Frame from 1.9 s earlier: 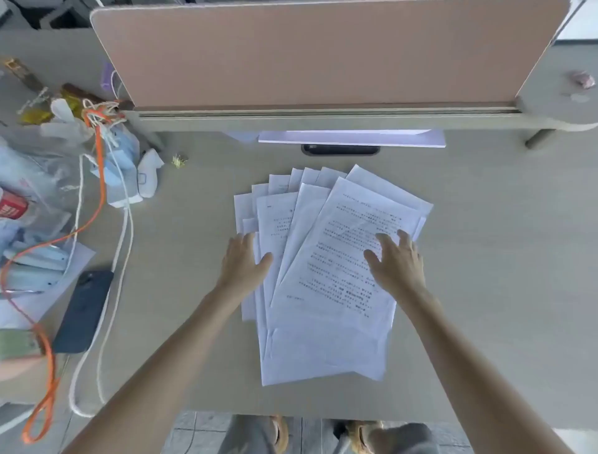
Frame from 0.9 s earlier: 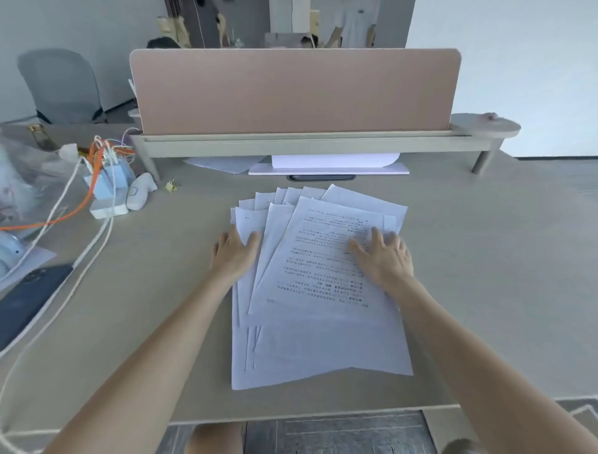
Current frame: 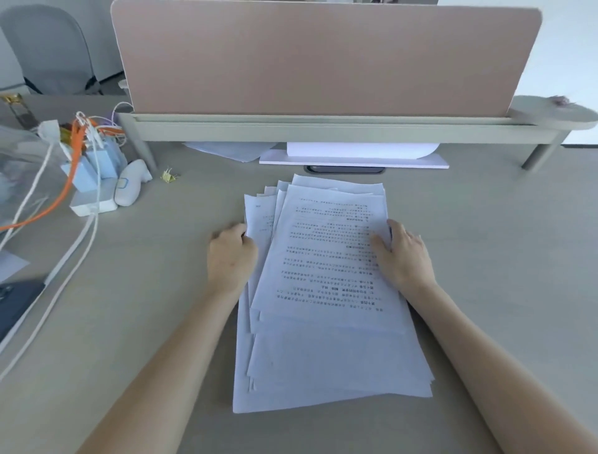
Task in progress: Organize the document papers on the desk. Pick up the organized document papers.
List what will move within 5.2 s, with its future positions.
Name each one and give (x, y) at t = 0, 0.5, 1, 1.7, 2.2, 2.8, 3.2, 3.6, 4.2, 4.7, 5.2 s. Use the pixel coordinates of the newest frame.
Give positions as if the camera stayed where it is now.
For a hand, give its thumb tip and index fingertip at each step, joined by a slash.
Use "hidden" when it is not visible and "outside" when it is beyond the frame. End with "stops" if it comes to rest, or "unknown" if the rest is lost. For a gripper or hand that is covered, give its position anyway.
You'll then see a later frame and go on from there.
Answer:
stack of printed white papers: (325, 286) (319, 287) (313, 285) (318, 285) (324, 289) (323, 287) (326, 263) (365, 102) (364, 168) (367, 203) (365, 204)
left hand: (236, 248)/(239, 248) (236, 248)/(245, 247) (237, 237)/(238, 221) (250, 239)/(257, 234) (254, 238)/(261, 234) (275, 229)/(271, 233) (295, 231)/(300, 233) (294, 124)/(295, 113) (315, 155)/(313, 148) (316, 181)/(314, 176) (304, 165)/(310, 172)
right hand: (377, 236)/(387, 228) (379, 236)/(380, 238) (386, 240)/(386, 252) (372, 241)/(362, 243) (377, 241)/(364, 233) (373, 246)/(364, 233) (381, 216)/(376, 205) (443, 91)/(434, 89) (443, 122)/(439, 117) (446, 124)/(446, 109) (445, 121)/(458, 101)

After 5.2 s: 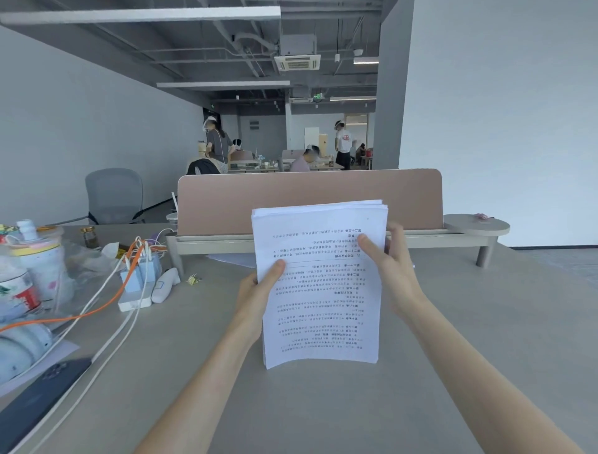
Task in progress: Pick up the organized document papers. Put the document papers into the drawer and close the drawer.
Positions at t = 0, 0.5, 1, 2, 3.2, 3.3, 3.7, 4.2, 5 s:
stack of printed white papers: (320, 283) (321, 288) (321, 285) (318, 268) (592, 445) outside outside outside outside
left hand: (285, 262)/(291, 267) (293, 273)/(296, 272) (301, 295)/(300, 286) (302, 302)/(304, 299) (514, 431)/(520, 432) outside outside outside outside
right hand: (359, 236)/(370, 225) (361, 221)/(351, 199) (347, 290)/(351, 277) (353, 297)/(358, 303) outside outside outside unknown

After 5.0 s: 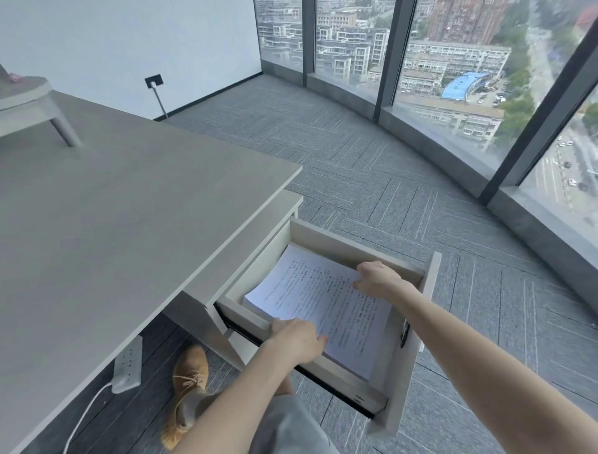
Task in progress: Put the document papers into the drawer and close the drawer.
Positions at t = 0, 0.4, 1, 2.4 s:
light grey cabinet drawer: (325, 318) (325, 318) (326, 320) (251, 257)
left hand: (324, 330)/(305, 335) (294, 281)/(288, 283) (254, 243)/(246, 200) (248, 225)/(250, 197)
right hand: (355, 283)/(363, 280) (378, 289)/(366, 267) (416, 330)/(411, 296) (261, 263)/(280, 240)

